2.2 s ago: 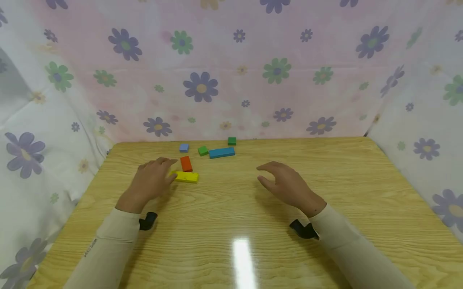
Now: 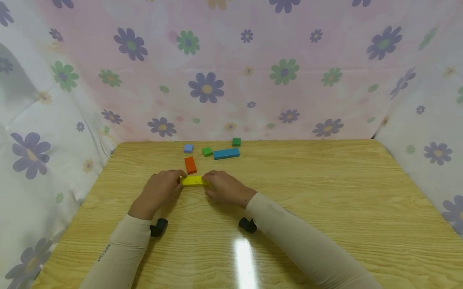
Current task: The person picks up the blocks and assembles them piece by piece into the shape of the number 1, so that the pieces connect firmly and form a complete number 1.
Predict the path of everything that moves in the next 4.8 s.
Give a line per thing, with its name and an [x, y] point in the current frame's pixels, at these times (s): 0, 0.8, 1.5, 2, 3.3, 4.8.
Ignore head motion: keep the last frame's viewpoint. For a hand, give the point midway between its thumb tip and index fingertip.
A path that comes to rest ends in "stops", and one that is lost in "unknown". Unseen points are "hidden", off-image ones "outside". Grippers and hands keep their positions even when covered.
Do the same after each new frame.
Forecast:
long yellow block: [194, 181] [205, 188] [217, 198] [228, 206] [232, 209] [232, 209]
left hand: [188, 182] [198, 189] [211, 200] [222, 209] [225, 211] [197, 170]
right hand: [207, 187] [219, 191] [233, 201] [244, 209] [248, 211] [249, 211]

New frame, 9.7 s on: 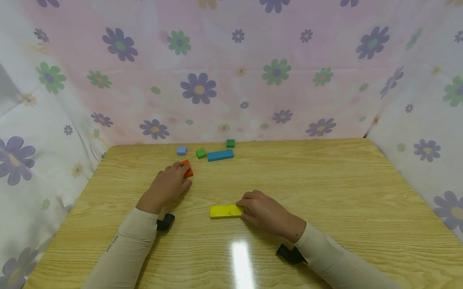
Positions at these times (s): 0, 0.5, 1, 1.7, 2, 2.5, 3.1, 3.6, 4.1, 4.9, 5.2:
red rectangular block: [187, 169] [189, 170] [194, 172] [197, 174] [200, 175] [204, 176] stops
left hand: [194, 174] [196, 175] [201, 178] [204, 179] [207, 181] [210, 183] stops

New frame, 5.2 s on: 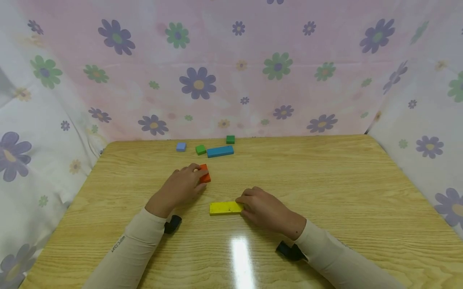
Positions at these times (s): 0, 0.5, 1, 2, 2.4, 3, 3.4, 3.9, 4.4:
red rectangular block: [204, 173] [207, 175] [212, 179] [219, 182] [220, 184] [220, 185] [221, 184] [222, 186] [225, 189]
left hand: [211, 180] [213, 182] [219, 186] [228, 193] [228, 195] [228, 197] stops

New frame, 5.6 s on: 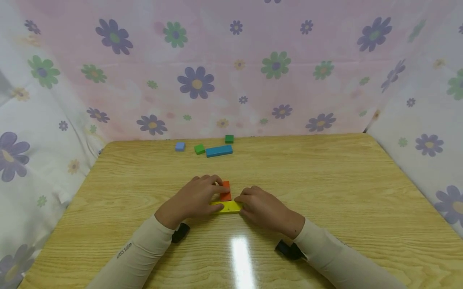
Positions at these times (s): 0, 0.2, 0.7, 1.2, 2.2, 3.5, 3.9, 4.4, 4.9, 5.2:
long blue block: [219, 151] [219, 151] [219, 151] [219, 151] [220, 151] [218, 157] [217, 157] [217, 160] stops
left hand: [231, 201] [231, 202] [231, 202] [222, 180] [229, 162] [226, 160] [226, 163] [225, 168] [222, 172] [221, 174]

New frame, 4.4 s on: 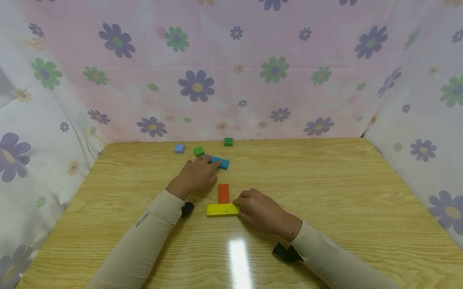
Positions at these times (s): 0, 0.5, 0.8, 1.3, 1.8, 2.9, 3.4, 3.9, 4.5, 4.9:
left hand: [223, 170] [221, 174] [220, 176] [219, 176] [221, 176] [223, 178] [224, 177] [226, 181] stops

